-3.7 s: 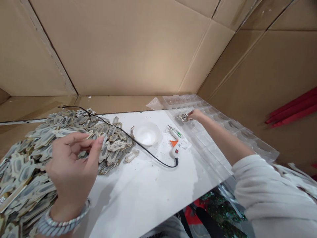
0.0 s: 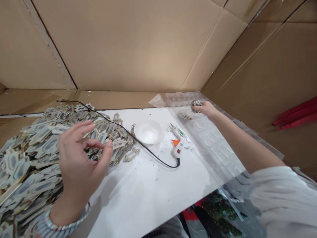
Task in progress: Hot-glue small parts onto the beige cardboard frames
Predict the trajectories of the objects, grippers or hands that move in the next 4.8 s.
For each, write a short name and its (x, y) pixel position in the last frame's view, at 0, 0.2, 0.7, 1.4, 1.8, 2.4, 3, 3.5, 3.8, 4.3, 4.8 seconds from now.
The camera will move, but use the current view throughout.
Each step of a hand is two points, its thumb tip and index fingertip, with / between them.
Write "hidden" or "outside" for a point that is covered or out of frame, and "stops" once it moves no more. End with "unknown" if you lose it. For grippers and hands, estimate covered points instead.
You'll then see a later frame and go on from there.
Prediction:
beige cardboard frame: hidden hidden hidden hidden hidden (147, 193) (135, 188) (131, 189) (132, 189) (134, 201) (141, 192)
beige cardboard frame: (196, 106) (182, 121) (149, 185) (161, 172) (160, 173) (166, 182) (163, 186) (156, 190) (152, 190) (156, 181) (156, 181)
beige cardboard frame: hidden hidden hidden hidden hidden hidden hidden (161, 181) (158, 182) (158, 187) (162, 179)
left hand: (110, 142)/(95, 128) (121, 148)/(109, 129) (145, 201)/(147, 176) (137, 202)/(138, 179) (153, 198)/(151, 176) (140, 193)/(149, 193) (137, 204)/(145, 193) (133, 208)/(139, 196) (132, 215)/(139, 207) (128, 222)/(135, 204) (98, 220)/(104, 205)
right hand: (186, 107)/(188, 109) (172, 122)/(174, 125) (140, 199)/(139, 183) (158, 178)/(155, 166) (160, 178)/(159, 163) (168, 185)/(166, 173) (165, 186)/(160, 181) (154, 192)/(151, 184) (152, 206)/(151, 184) (163, 201)/(157, 189) (152, 209)/(147, 200)

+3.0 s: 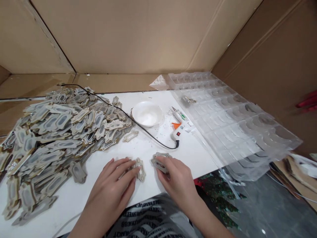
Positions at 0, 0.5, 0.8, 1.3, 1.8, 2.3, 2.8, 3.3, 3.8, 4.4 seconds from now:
beige cardboard frame: (133, 165) (129, 166) (130, 166) (130, 175) (138, 169) stops
beige cardboard frame: (158, 164) (152, 167) (147, 167) (151, 160) stops
left hand: (133, 177)/(141, 169) (129, 181)/(135, 171) (129, 186)/(136, 180) (124, 191)/(131, 177) (98, 188)/(103, 176) (118, 185)/(127, 169) (114, 201)/(116, 185) (104, 231)/(118, 218) (136, 180)/(140, 176) (136, 177)/(140, 177)
right hand: (160, 164)/(156, 159) (150, 169)/(147, 162) (148, 180)/(148, 162) (158, 176)/(153, 166) (146, 182)/(142, 175) (136, 187)/(132, 179) (127, 206)/(128, 187) (142, 200)/(139, 202) (152, 168)/(149, 171) (151, 168)/(147, 170)

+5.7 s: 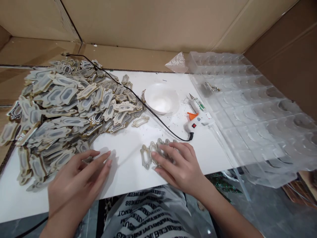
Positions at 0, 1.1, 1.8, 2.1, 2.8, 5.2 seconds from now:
left hand: (102, 163)/(108, 154) (113, 175)/(116, 159) (109, 200)/(120, 197) (109, 193)/(116, 195) (93, 199)/(96, 195) unknown
right hand: (156, 165)/(154, 155) (127, 178)/(130, 156) (140, 189)/(136, 178) (137, 189)/(137, 172) (123, 198)/(117, 181) (120, 201)/(124, 174)

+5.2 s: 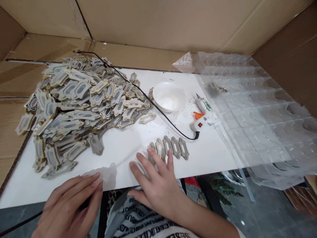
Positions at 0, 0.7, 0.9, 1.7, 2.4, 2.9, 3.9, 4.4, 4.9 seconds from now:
right hand: (127, 193)/(130, 168) (144, 180)/(142, 169) (144, 179)/(141, 173) (177, 163)/(172, 162) (183, 148)/(180, 147) (182, 148)/(178, 146) (177, 152)/(174, 144) (184, 168)/(180, 161) (179, 181)/(171, 177)

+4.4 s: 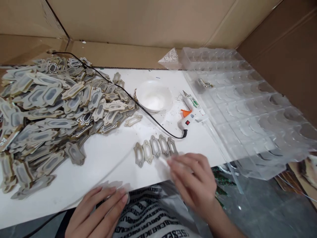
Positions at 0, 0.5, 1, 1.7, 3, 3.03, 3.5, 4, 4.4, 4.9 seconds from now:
white hot glue gun: (193, 109) (193, 109) (193, 109) (193, 109) (193, 109) (193, 109) (191, 106) (189, 106) (204, 91) (234, 57)
beige cardboard frame: (139, 155) (139, 155) (139, 155) (138, 154) (155, 149) (155, 149) (103, 103) (101, 102) (99, 102) (105, 106)
left hand: (115, 207)/(126, 200) (141, 184)/(151, 185) (139, 165)/(133, 144) (141, 164)/(131, 136) (163, 149)/(164, 141) (164, 148)/(165, 142) (106, 108)/(98, 98) unknown
right hand: (171, 170)/(166, 164) (164, 186)/(156, 183) (181, 147)/(174, 146) (182, 149)/(173, 146) (163, 153)/(161, 146) (163, 153)/(161, 146) (183, 120)/(197, 116) (184, 115)/(194, 114) (193, 108)/(213, 113) (209, 90)/(215, 91)

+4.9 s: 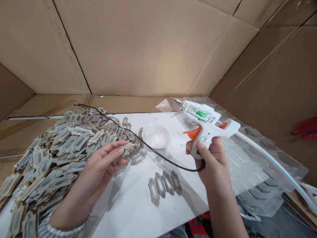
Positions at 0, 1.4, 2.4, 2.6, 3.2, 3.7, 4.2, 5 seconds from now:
white hot glue gun: (206, 122) (168, 135) (156, 169) (155, 169) (155, 170) (156, 169) (168, 154) (157, 171)
beige cardboard frame: (126, 149) (144, 160) (115, 149) (115, 149) (114, 149) (115, 148) (127, 150) (111, 144)
left hand: (127, 148)/(124, 143) (148, 164)/(148, 162) (117, 149)/(116, 147) (117, 149)/(116, 149) (118, 149)/(117, 150) (117, 149)/(115, 150) (128, 152)/(125, 153) (115, 144)/(109, 148)
right hand: (197, 140)/(201, 138) (150, 156)/(153, 145) (157, 158)/(151, 164) (156, 158)/(151, 163) (157, 158)/(152, 165) (158, 159)/(152, 165) (162, 152)/(161, 157) (155, 167)/(152, 171)

